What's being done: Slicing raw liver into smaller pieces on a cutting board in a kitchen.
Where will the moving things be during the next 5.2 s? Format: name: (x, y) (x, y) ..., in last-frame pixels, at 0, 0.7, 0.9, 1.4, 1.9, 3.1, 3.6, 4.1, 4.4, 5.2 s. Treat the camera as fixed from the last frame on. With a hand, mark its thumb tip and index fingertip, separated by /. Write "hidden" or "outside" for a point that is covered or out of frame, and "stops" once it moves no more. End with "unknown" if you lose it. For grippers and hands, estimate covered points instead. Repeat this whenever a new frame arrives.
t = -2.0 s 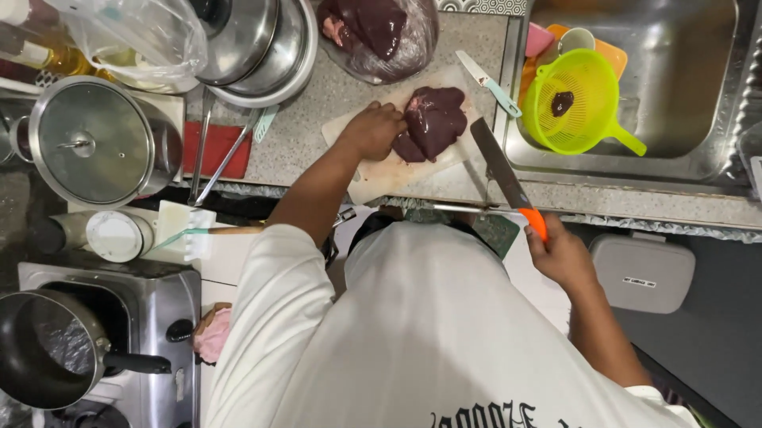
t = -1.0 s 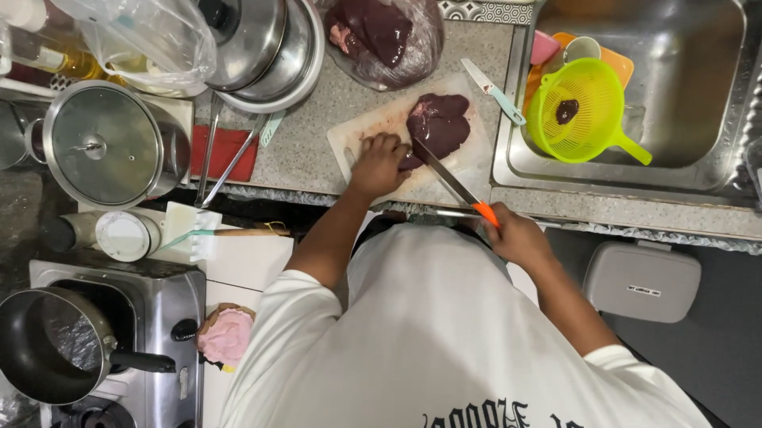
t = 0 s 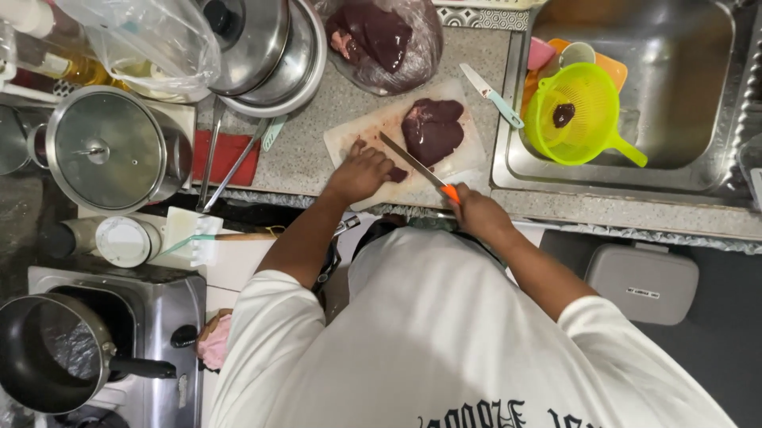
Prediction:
large knife with orange handle: (425, 171) (452, 181) (449, 179) (449, 184) (454, 185) (435, 171) (444, 173) (443, 172) (440, 173) (418, 177)
small strip of raw liver: (388, 169) (378, 165) (383, 164) (387, 162) (394, 153) (382, 147) stops
left hand: (390, 177)/(387, 169) (362, 148)/(359, 134) (379, 179)/(376, 162) (386, 177)/(384, 161) (393, 161)/(395, 145) (381, 164)/(378, 142) (380, 177)/(379, 154) (378, 186)/(378, 164) (380, 186)/(374, 162) (386, 180)/(383, 155)
right hand: (452, 207)/(459, 198) (475, 218)/(482, 214) (474, 221)/(480, 216) (473, 223)/(477, 217) (479, 221)/(483, 216) (460, 206)/(461, 213) (470, 209)/(469, 217) (470, 208)/(469, 214) (468, 208)/(468, 214) (447, 211)/(450, 203)

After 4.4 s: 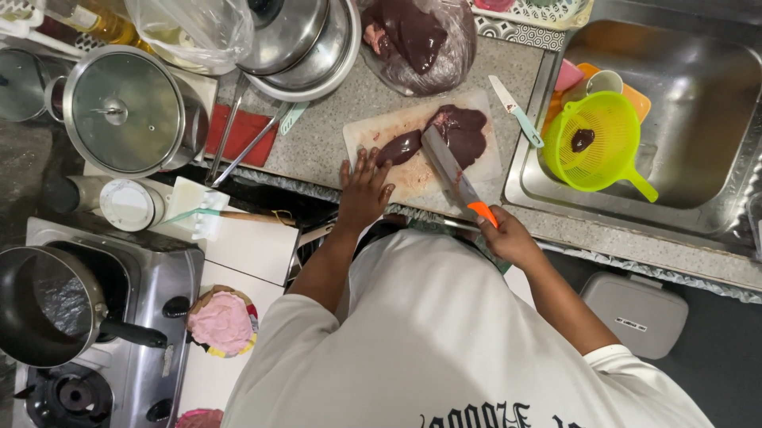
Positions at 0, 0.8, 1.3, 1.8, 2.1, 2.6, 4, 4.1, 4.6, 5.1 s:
large knife with orange handle: (457, 180) (435, 181) (437, 181) (467, 172) (470, 175) (492, 178) (444, 178) (439, 174) (426, 155) (417, 149)
small strip of raw liver: (399, 147) (402, 145) (402, 144) (406, 146) (413, 143) (390, 131) (404, 155) (404, 155) (404, 154) (399, 149)
left hand: (395, 184)/(392, 159) (401, 179)/(402, 153) (400, 180)/(405, 156) (407, 158)/(397, 132) (413, 162)/(407, 144) (393, 139)/(386, 130) (398, 158)/(387, 134) (396, 161)/(385, 137) (400, 149)/(385, 125) (397, 151)/(381, 127)
right hand: (480, 218)/(479, 224) (459, 219)/(462, 211) (460, 218)/(465, 212) (489, 216)/(491, 213) (493, 218)/(495, 215) (513, 221)/(511, 216) (465, 215)/(459, 227) (459, 212)/(454, 225) (442, 187)/(442, 190) (434, 187)/(439, 189)

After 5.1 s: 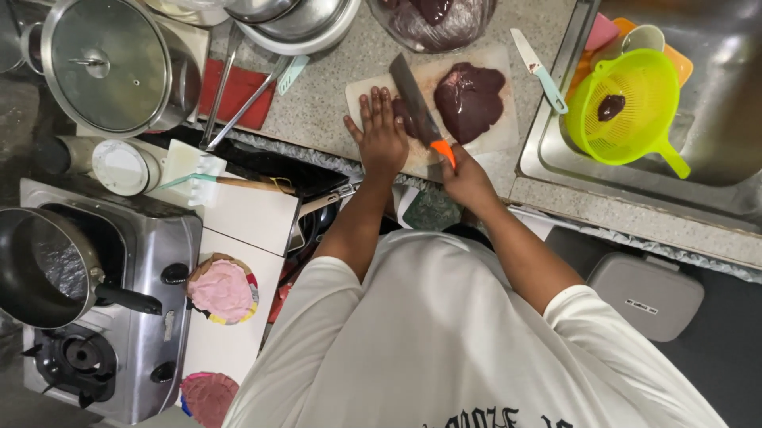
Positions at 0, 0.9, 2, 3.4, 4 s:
large knife with orange handle: (421, 115) (430, 148) (420, 131) (420, 151) (467, 184)
small strip of raw liver: (402, 115) (405, 123) (411, 122) (418, 124) (410, 140)
left hand: (400, 118)/(383, 90) (397, 114)/(386, 86) (398, 113)/(388, 85) (398, 110)/(383, 84) (378, 81)/(364, 53)
right hand: (439, 158)/(444, 160) (451, 190)/(456, 192) (438, 174)/(442, 169) (432, 189)/(434, 186) (497, 219)/(503, 218)

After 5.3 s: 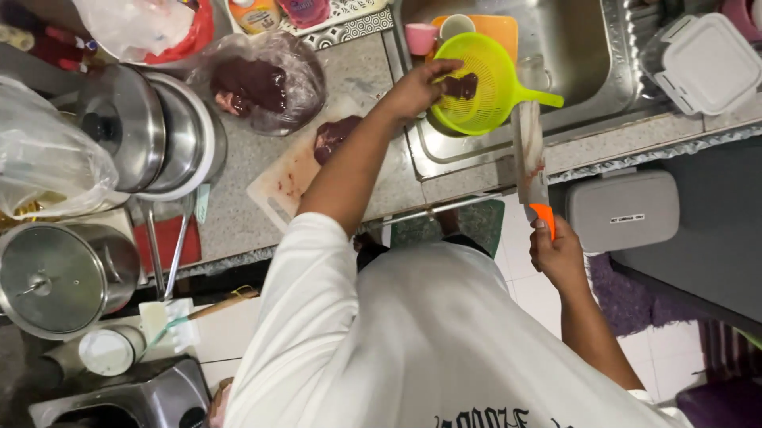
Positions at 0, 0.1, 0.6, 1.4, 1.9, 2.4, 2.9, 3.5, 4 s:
large knife with orange handle: (533, 176) (529, 176) (346, 196) (321, 196) (321, 193) (334, 205) (332, 208) (319, 193) (355, 207)
left hand: (446, 87)/(455, 67) (422, 85)/(432, 65) (288, 203)/(279, 195) (324, 201)/(311, 190) (319, 203)/(322, 195) stops
right hand: (538, 219)/(534, 230) (535, 218)/(530, 228) (379, 226)/(384, 220) (355, 224)/(366, 220) (355, 222)/(366, 218) (364, 237)/(377, 235) (363, 240)/(374, 237) (352, 220)/(362, 217) (386, 232)/(396, 224)

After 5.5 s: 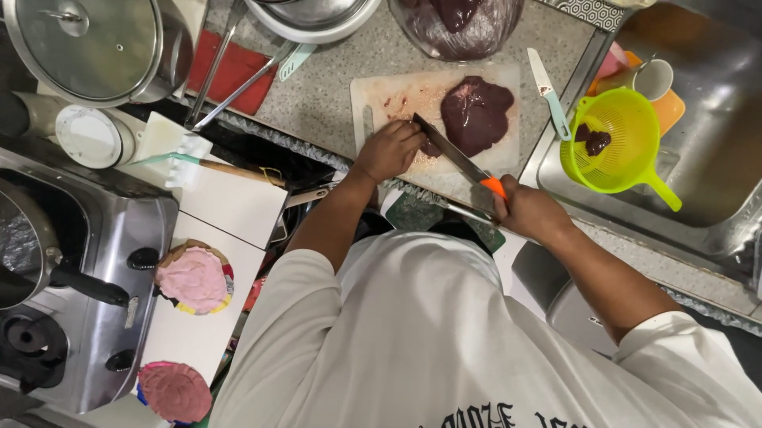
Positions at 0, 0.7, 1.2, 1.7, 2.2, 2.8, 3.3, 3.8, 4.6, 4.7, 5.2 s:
large knife with orange handle: (462, 160) (467, 159) (466, 162) (456, 154) (447, 150) (450, 152) (446, 146) (465, 169) (462, 163) (468, 171) (439, 137)
small strip of raw liver: (426, 144) (423, 141) (426, 145) (426, 145) (426, 146) (429, 143) (435, 149) (440, 151) (438, 145) (439, 143) (424, 124)
left hand: (418, 146)/(426, 138) (412, 141)/(409, 118) (413, 148)/(426, 137) (414, 146)/(425, 136) (409, 144)/(417, 134) (421, 136)/(419, 101) (434, 147)/(431, 141) (430, 145)/(431, 142) (429, 144)/(433, 141) (429, 144)/(433, 142) (423, 132)/(419, 128)
right hand: (495, 200)/(507, 196) (503, 196)/(513, 189) (498, 196)/(506, 188) (485, 186)/(493, 180) (473, 180)/(481, 171) (475, 191)/(484, 183) (473, 187)/(484, 185) (493, 207)/(502, 205) (489, 206)/(501, 205) (494, 213)/(506, 212) (460, 183)/(474, 175)

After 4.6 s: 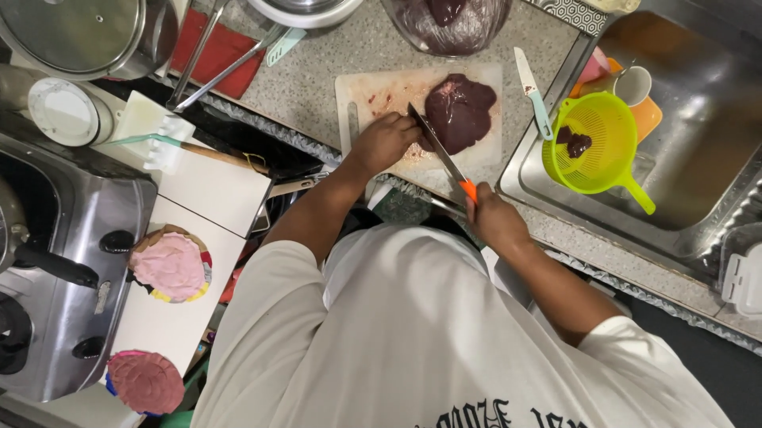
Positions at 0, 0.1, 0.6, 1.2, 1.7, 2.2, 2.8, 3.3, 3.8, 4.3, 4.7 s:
large knife with orange handle: (444, 157) (449, 165) (423, 130) (413, 119) (429, 148) (420, 123) (577, 205) (673, 273) (586, 196) (485, 156) (490, 176)
small strip of raw liver: (423, 139) (423, 138) (409, 117) (404, 105) (402, 115) (372, 132) (429, 110) (429, 110) (429, 110) (413, 110) (413, 116)
thin liver slice: hidden hidden hidden hidden (418, 122) (439, 106) (471, 82) (582, 135) stops
left hand: (413, 137)/(417, 135) (413, 138)/(417, 136) (408, 125)/(404, 121) (403, 124)/(396, 121) (402, 123)/(396, 121) (382, 136)/(374, 129) (497, 82)/(506, 80) (625, 130)/(608, 127) (442, 129)/(447, 110) (398, 102)/(410, 100) (399, 121)/(402, 117)
right hand: (468, 200)/(480, 200) (473, 207)/(485, 207) (442, 176)/(456, 170) (430, 168)/(443, 168) (445, 190)/(458, 188) (442, 170)/(450, 168) (565, 254)/(552, 256) (648, 319)/(630, 321) (594, 248)/(588, 249) (498, 209)/(493, 212) (495, 227)/(488, 232)

